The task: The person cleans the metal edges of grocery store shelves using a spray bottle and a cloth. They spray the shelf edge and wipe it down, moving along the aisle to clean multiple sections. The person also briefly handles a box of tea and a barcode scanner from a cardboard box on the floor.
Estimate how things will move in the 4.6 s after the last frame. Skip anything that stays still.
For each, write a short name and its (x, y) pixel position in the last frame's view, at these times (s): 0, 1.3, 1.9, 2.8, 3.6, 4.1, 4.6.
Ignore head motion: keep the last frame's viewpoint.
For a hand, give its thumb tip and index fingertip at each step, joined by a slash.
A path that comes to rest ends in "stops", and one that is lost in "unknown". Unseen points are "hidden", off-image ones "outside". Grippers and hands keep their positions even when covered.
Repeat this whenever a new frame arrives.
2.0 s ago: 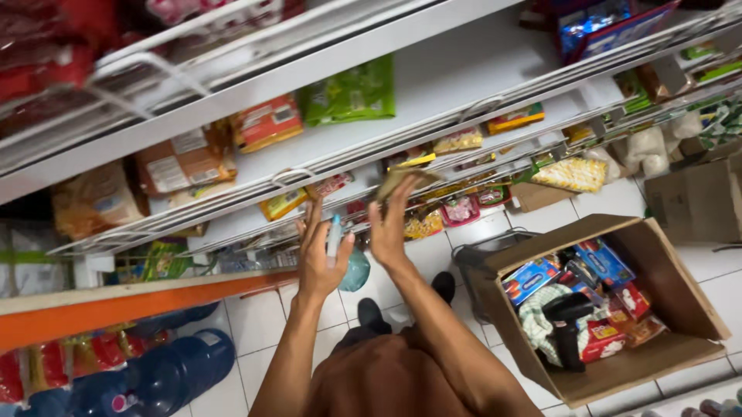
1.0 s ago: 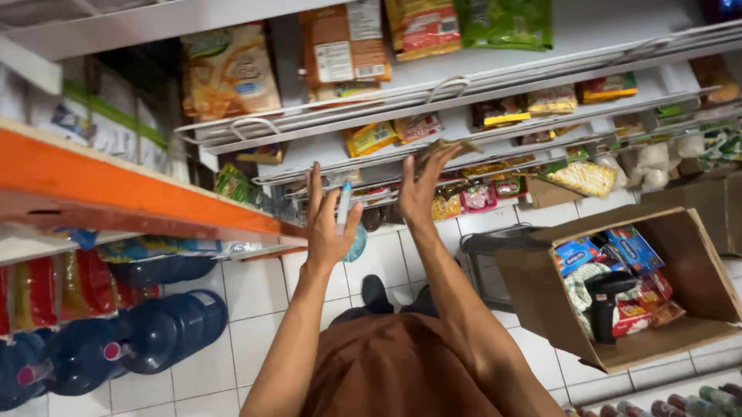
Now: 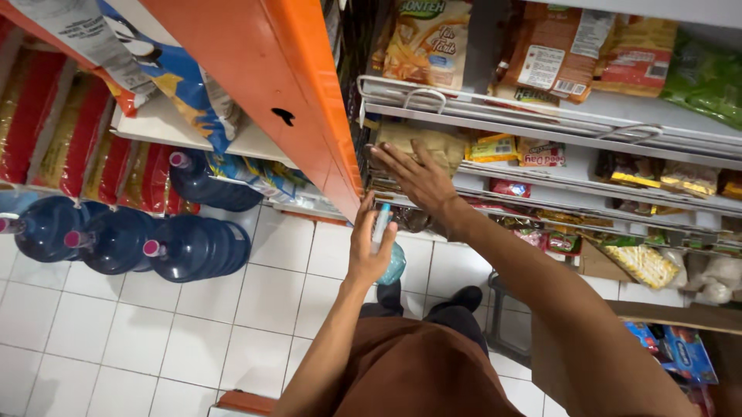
light blue spray bottle: (388, 255) (457, 222) (480, 213) (511, 219) (644, 232) (691, 242) (690, 245)
olive-tan cleaning cloth: (422, 147) (525, 162) (584, 176) (623, 188) (721, 211) outside outside
left hand: (394, 223)/(388, 214) (477, 213)/(467, 191) (503, 209)/(493, 193) (538, 210)/(525, 192) (668, 238)/(662, 217) (720, 245)/(713, 224) (723, 244)/(708, 225)
right hand: (399, 181)/(380, 156) (491, 208)/(474, 176) (538, 196)/(532, 182) (639, 188)/(646, 192) outside outside outside

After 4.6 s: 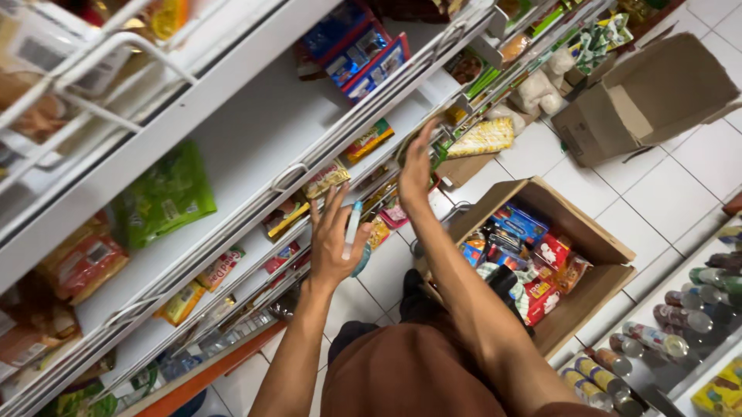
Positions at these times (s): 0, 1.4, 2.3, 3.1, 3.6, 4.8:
light blue spray bottle: (356, 243) (367, 297) (387, 290) (398, 260) (439, 253) (460, 60)
olive-tan cleaning cloth: (415, 144) (403, 247) (447, 209) (487, 153) (489, 182) outside
left hand: (370, 223)/(357, 210) (380, 280)/(384, 262) (387, 263)/(403, 254) (418, 249)/(411, 225) (489, 258)/(488, 230) (497, 258)/(708, 218)
right hand: (418, 141)/(436, 120) (413, 290)/(403, 259) (465, 227)/(462, 219) (511, 165)/(512, 149) (518, 180)/(511, 148) outside

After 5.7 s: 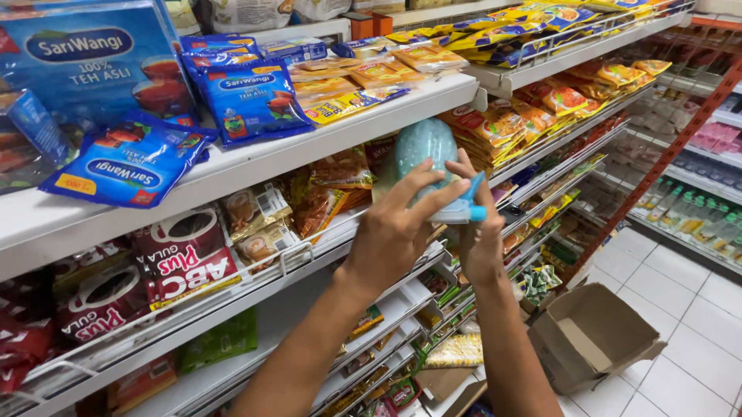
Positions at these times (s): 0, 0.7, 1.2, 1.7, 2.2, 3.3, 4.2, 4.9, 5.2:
light blue spray bottle: (431, 168) (394, 155) (366, 188) hidden hidden hidden hidden hidden hidden
olive-tan cleaning cloth: (388, 176) (428, 192) (428, 192) hidden hidden hidden hidden hidden hidden
left hand: (435, 212)/(464, 181) (401, 221)/(386, 189) (432, 347)/(451, 330) outside outside outside outside outside outside
right hand: (497, 218)/(456, 163) (385, 224)/(419, 147) (439, 403)/(454, 356) outside outside outside outside outside outside

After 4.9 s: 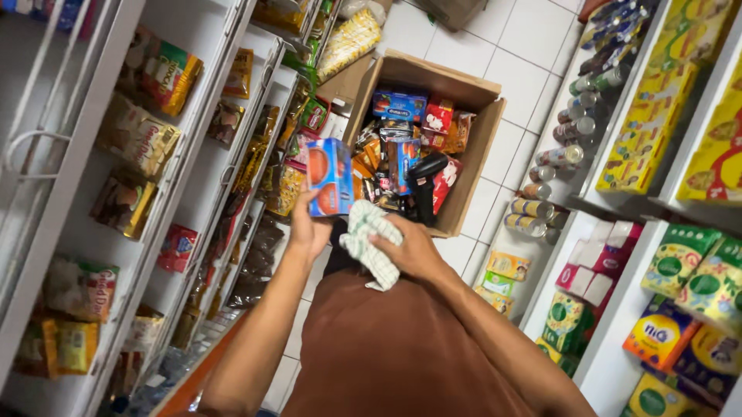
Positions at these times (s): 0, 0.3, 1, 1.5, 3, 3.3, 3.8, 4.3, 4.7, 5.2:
green and white checked towel: (371, 240) (370, 192) (361, 144) stops
black barcode scanner: (425, 178) (425, 178) (426, 177) (443, 152) (350, 260) (318, 299) (298, 403) (256, 396) outside outside
blue SariWangi tea box: (329, 177) (302, 186) (370, 200) (421, 188) (326, 324) (292, 376) outside outside outside outside
left hand: (315, 191)/(318, 168) (286, 206)/(294, 176) (371, 206)/(358, 181) (415, 196)/(393, 177) (373, 298)/(345, 278) (339, 342)/(296, 329) (287, 403)/(249, 399) outside outside outside
right hand: (374, 240)/(379, 230) (380, 183)/(372, 174) (417, 167)/(429, 160) (421, 178)/(450, 158) (360, 290)/(352, 270) (333, 312)/(330, 300) (334, 390)/(301, 374) (287, 395)/(280, 366) outside/(209, 370) outside

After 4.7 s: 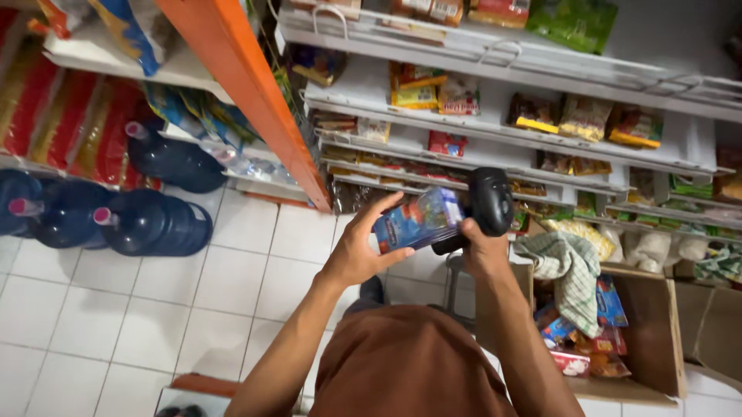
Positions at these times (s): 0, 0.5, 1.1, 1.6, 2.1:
black barcode scanner: (488, 204) (572, 129) outside hidden hidden
blue SariWangi tea box: (417, 220) (460, 153) outside hidden hidden
left hand: (410, 253)/(399, 194) (430, 192)/(432, 120) unknown
right hand: (463, 222)/(473, 190) (507, 165)/(533, 108) outside unknown

